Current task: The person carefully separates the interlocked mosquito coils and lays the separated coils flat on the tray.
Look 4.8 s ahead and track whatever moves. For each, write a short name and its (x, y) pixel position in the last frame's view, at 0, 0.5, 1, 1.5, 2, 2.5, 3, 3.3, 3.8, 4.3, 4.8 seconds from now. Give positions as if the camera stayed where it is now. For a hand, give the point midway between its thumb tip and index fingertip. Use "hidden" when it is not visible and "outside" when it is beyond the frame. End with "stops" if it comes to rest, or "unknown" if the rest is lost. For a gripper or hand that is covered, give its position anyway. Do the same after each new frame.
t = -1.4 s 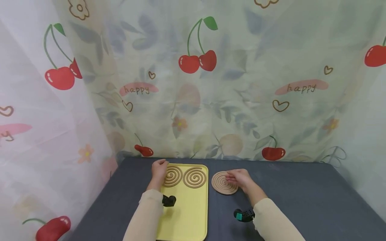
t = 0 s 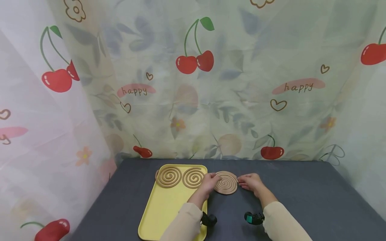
brown spiral mosquito coil: (226, 183) (226, 182) (227, 183) (228, 184) (228, 187) (228, 193) (229, 199) (228, 202) (226, 209) (225, 217) (225, 222)
brown spiral mosquito coil: (226, 183) (226, 182) (227, 183) (228, 184) (228, 187) (228, 193) (229, 199) (228, 202) (226, 209) (225, 217) (225, 222)
left hand: (218, 174) (217, 175) (218, 175) (217, 173) (218, 177) (218, 183) (218, 189) (218, 196) (218, 205) (218, 217) (218, 224)
right hand: (237, 176) (236, 178) (238, 179) (239, 182) (239, 186) (237, 189) (236, 192) (235, 193) (232, 195) (230, 198) (230, 202)

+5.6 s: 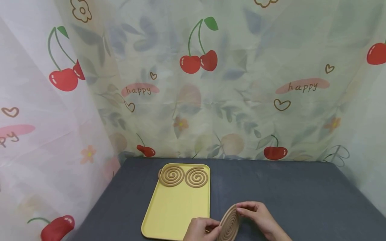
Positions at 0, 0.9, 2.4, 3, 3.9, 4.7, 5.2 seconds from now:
left hand: (222, 223) (223, 216) stops
right hand: (234, 203) (233, 205) (236, 208) (236, 208) (236, 212) (235, 215) (235, 216)

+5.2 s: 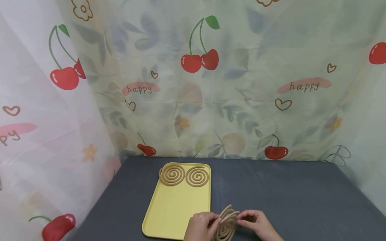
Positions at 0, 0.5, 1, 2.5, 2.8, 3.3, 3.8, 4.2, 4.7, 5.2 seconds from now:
brown spiral mosquito coil: (224, 224) (224, 224) (224, 224) (223, 223) (223, 224) (224, 224) (223, 223) (220, 222) (210, 212) (197, 203)
left hand: (220, 215) (220, 215) (219, 215) (218, 214) (219, 215) (219, 215) (217, 213) (213, 212) (198, 200) (185, 192)

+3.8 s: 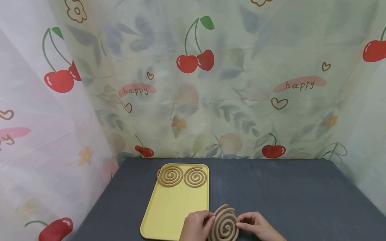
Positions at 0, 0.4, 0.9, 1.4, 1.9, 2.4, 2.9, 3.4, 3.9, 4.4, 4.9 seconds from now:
brown spiral mosquito coil: (221, 224) (218, 222) (208, 213) (195, 204) (182, 197) (169, 193) (163, 197) (161, 200) stops
left hand: (215, 214) (211, 212) (196, 201) (182, 193) (169, 188) (156, 188) (151, 192) (149, 195) stops

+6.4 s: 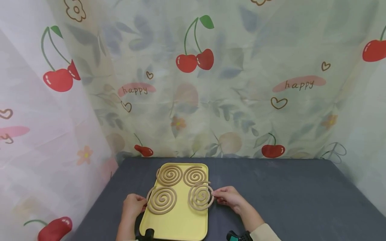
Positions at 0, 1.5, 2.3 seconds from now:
brown spiral mosquito coil: (201, 197) (193, 201) (193, 202)

